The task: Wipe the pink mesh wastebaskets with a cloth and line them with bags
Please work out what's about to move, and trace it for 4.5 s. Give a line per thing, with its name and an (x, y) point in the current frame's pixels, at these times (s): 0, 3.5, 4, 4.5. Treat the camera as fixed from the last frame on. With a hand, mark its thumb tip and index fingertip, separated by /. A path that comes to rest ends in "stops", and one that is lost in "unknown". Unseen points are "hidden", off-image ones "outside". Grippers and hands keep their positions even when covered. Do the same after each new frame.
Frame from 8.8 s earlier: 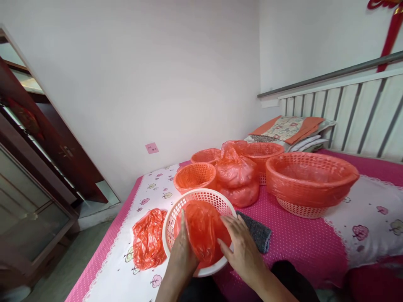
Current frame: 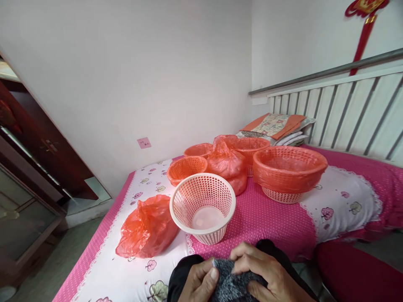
grey cleaning cloth: (234, 283) hidden hidden (270, 253)

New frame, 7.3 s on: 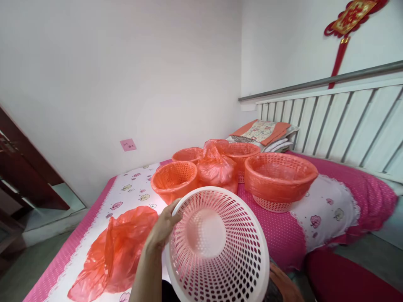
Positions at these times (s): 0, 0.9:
pale pink mesh wastebasket: (217, 247) (227, 241)
grey cleaning cloth: (272, 289) (284, 242)
left hand: (187, 216)/(191, 199) (210, 193)/(216, 190)
right hand: (276, 292)/(259, 269) (298, 244)/(292, 226)

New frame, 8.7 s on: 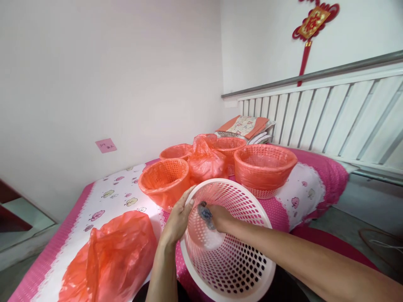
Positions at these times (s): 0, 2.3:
grey cleaning cloth: (206, 215) (194, 231)
right hand: (205, 215)/(203, 217) (187, 225)/(186, 223)

